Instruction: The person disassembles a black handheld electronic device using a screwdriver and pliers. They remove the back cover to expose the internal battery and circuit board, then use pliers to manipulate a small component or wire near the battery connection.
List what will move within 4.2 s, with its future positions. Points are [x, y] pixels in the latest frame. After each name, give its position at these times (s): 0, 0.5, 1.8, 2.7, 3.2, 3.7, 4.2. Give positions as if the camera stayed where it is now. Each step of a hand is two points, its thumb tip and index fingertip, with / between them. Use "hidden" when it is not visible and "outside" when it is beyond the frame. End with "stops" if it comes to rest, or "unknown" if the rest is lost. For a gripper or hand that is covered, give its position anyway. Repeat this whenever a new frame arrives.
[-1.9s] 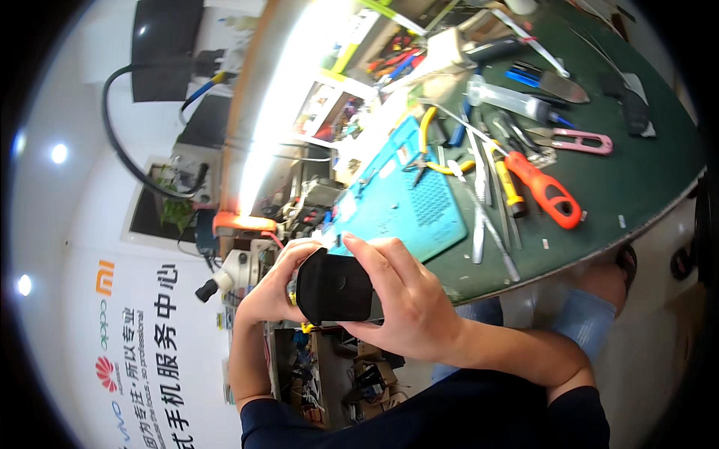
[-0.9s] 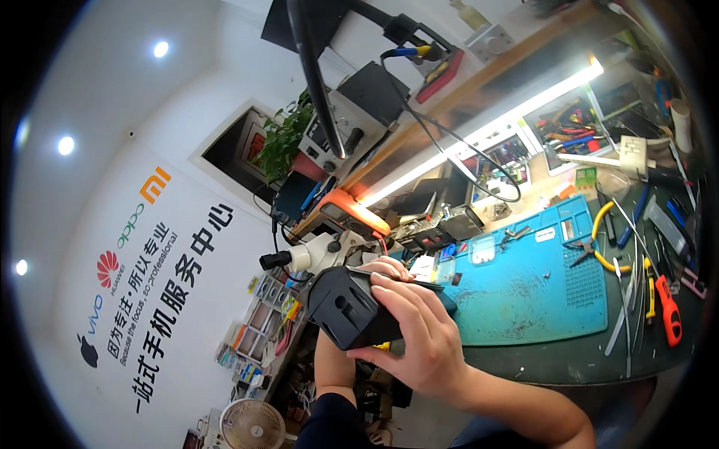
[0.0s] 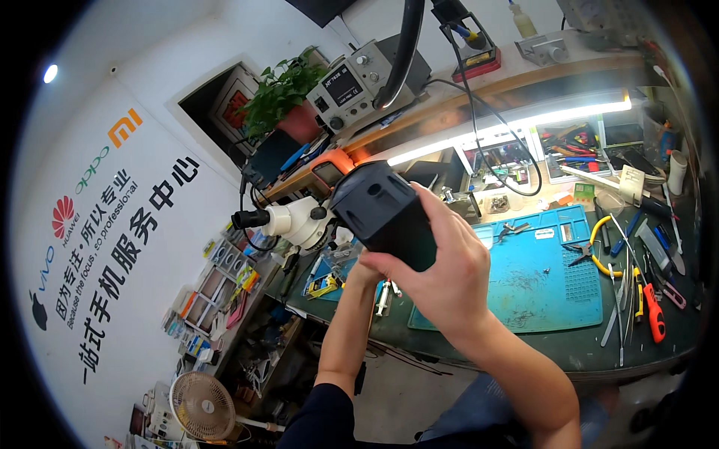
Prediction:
black device housing with blue battery: [393, 219] [448, 274] [445, 268] [435, 275] [482, 278] [482, 280] [441, 280]
black device cover with circuit board: [354, 177] [390, 227] [426, 210] [372, 217] [430, 228] [436, 229] [373, 216]
yellow and black screwdriver: [639, 294] [639, 294] [639, 294] [654, 269] [533, 256] [508, 268] [650, 248]
left hand: [374, 242]/[412, 179] [448, 298]/[480, 207] [348, 269]/[412, 185] [366, 300]/[426, 201] [433, 304]/[470, 240] [437, 316]/[475, 240] [371, 307]/[430, 215]
right hand: [369, 260]/[417, 188] [406, 303]/[438, 209] [513, 271]/[534, 219] [665, 294]/[667, 268] [609, 299]/[595, 260] [589, 309]/[570, 274] [666, 282]/[669, 255]

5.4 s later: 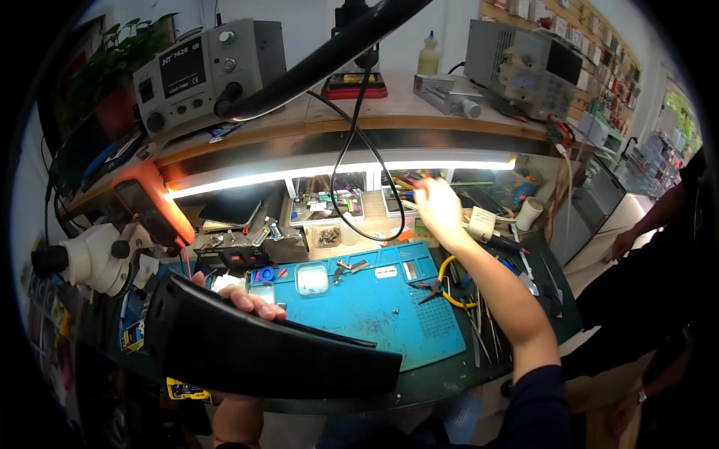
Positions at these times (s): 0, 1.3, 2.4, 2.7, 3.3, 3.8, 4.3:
black device housing with blue battery: [270, 357] [386, 360] [392, 354] [394, 354] [392, 353] stops
black device cover with circuit board: [264, 320] [327, 303] [337, 287] [340, 284] [338, 281] stops
thin dark precision screwdriver: hidden [525, 374] [523, 345] [527, 341] [532, 341] [541, 346] [534, 339]
left hand: [178, 351]/[197, 261] [363, 413]/[367, 311] [368, 398]/[375, 300] [369, 401]/[376, 295] unknown
right hand: [423, 190]/[424, 188] [510, 381]/[537, 375] [515, 367]/[540, 349] [513, 366]/[535, 342] [525, 353]/[538, 330] [527, 354]/[561, 323] [520, 348]/[557, 304]

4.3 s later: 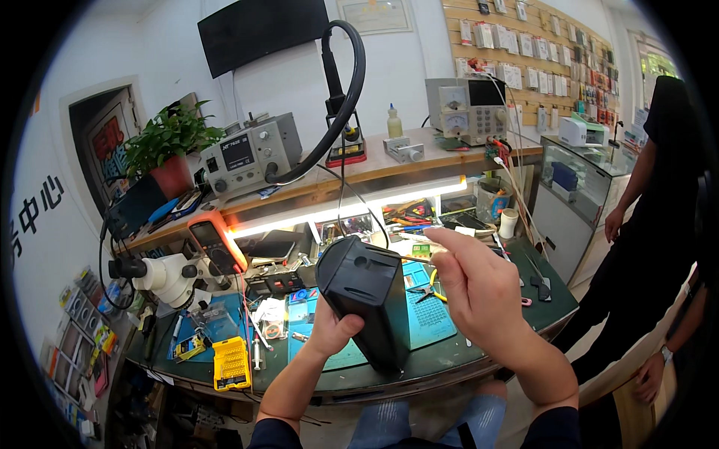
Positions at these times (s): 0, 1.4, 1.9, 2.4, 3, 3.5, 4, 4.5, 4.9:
black device housing with blue battery: [368, 302] [371, 297] [384, 290] [393, 295] [396, 305] [381, 302] [384, 321] [379, 332] [351, 335]
black device cover with circuit board: [334, 257] [337, 252] [348, 246] [345, 280] [328, 287] [307, 269] [335, 264] [357, 280] [385, 300]
thin dark precision screwdriver: [427, 260] [465, 245] hidden hidden hidden hidden hidden hidden hidden
left hand: [353, 323]/[359, 274] [368, 323]/[362, 267] [381, 307]/[364, 251] [337, 279]/[354, 240] [300, 268]/[333, 234] [311, 245]/[329, 220] [357, 286]/[359, 238] [384, 306]/[381, 242] [398, 329]/[400, 262]
right hand: [425, 270]/[427, 236] [478, 259]/[477, 251] [424, 301]/[441, 247] [400, 254]/[417, 214] [493, 260]/[481, 215] [472, 258]/[453, 232] [472, 308]/[472, 267] [442, 342]/[451, 301] [446, 299]/[449, 269]

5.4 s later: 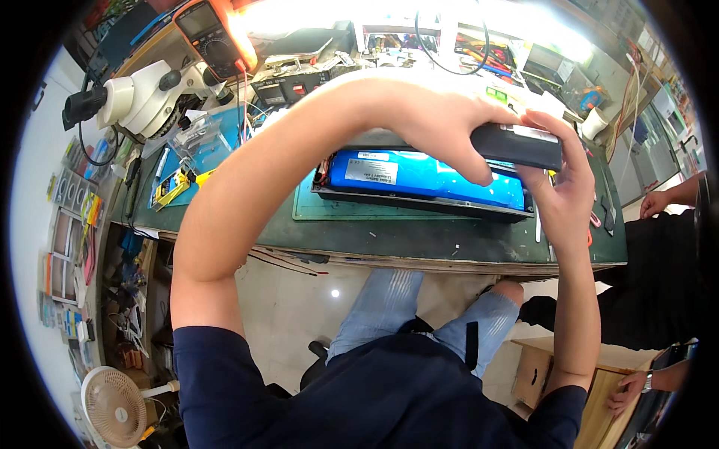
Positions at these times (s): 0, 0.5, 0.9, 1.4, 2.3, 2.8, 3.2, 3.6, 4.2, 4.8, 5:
black device cover with circuit board: [494, 144] [419, 121] [421, 132] [412, 125] [409, 129] [422, 161] [422, 156] [435, 159] [442, 171] [392, 205] [381, 214]
left hand: [480, 182]/[503, 124] [377, 98]/[390, 76] [312, 141]/[331, 117] [294, 137]/[308, 117] [278, 117]/[284, 94] [316, 112]/[320, 88] [304, 103]/[305, 83] [455, 194]/[457, 162] [454, 201]/[462, 186] [397, 266]/[402, 238] [382, 271]/[383, 241]
right hand: [515, 158]/[527, 114] [517, 97]/[516, 96] [524, 114]/[521, 110] [528, 118]/[525, 107] [511, 131]/[513, 113] [516, 192]/[525, 158] [475, 226]/[493, 182] [479, 226]/[513, 179] [466, 241]/[523, 188] [456, 284]/[480, 299] [455, 294]/[467, 307]

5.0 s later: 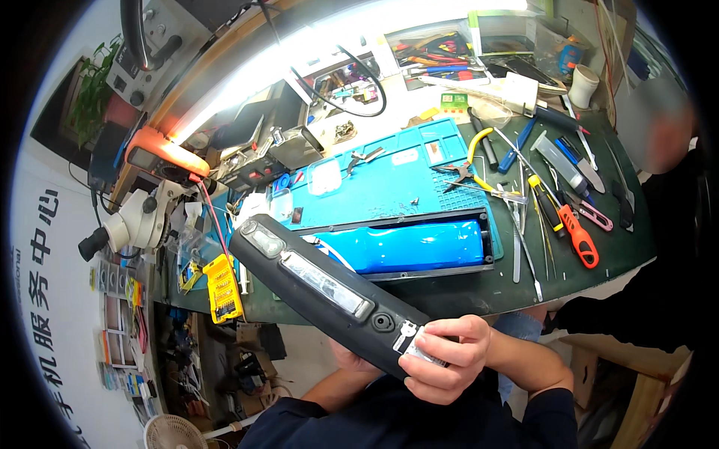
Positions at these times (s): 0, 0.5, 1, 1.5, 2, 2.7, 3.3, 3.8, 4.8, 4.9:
black device cover with circuit board: [331, 292] [330, 294] [337, 301] [339, 302] [341, 302] [364, 253] [375, 252] [374, 246] [371, 219] [369, 220]
left hand: [354, 334]/[352, 307] [391, 332]/[379, 320] [411, 337]/[396, 327] [409, 339]/[401, 325] [409, 339]/[402, 327] [415, 287]/[402, 280] [398, 273]/[398, 266] [394, 266]/[400, 256] [335, 284]/[323, 278] [350, 287]/[335, 279]
right hand: [408, 361]/[407, 381] [413, 368]/[411, 377] [421, 372]/[418, 373] [420, 369]/[419, 372] [420, 368]/[420, 372] [464, 285]/[467, 260] [463, 272]/[474, 235] [465, 264]/[472, 233] [493, 220]/[491, 193] [490, 223]/[492, 195]

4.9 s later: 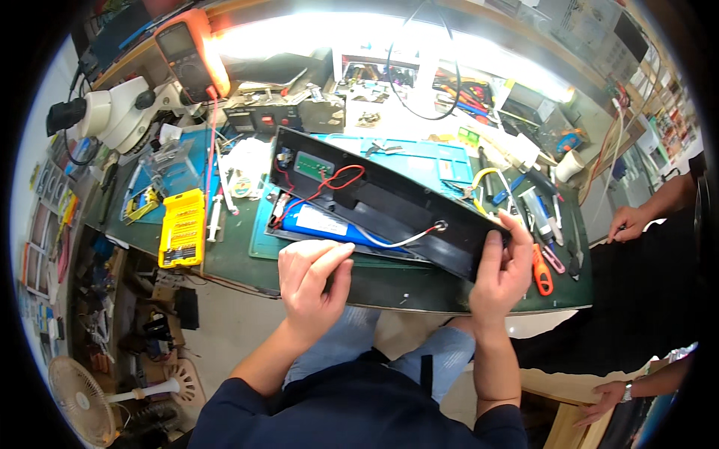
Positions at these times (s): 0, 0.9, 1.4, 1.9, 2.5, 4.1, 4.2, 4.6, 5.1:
yellow-handled needle-nose pliers: [474, 191] [474, 191] [474, 191] [474, 191] [474, 191] [510, 309] [503, 313] [438, 340] [482, 272]
metal tweezers: [498, 222] [498, 222] [498, 222] [498, 222] [547, 255] [469, 209] [469, 209] [469, 209] hidden
left hand: [351, 260]/[349, 245] [411, 246]/[418, 232] [415, 247]/[420, 232] [418, 248]/[419, 235] [411, 241]/[421, 210] [415, 287]/[442, 204] [419, 298]/[450, 214] [419, 345]/[443, 315] [389, 257]/[422, 186]
right hand: [493, 234]/[501, 214] [472, 251]/[483, 234] [472, 244]/[478, 231] [461, 253]/[477, 229] [542, 265]/[554, 252] [500, 335]/[495, 316] [476, 346]/[485, 321] [430, 349]/[452, 344] [500, 293]/[512, 277]

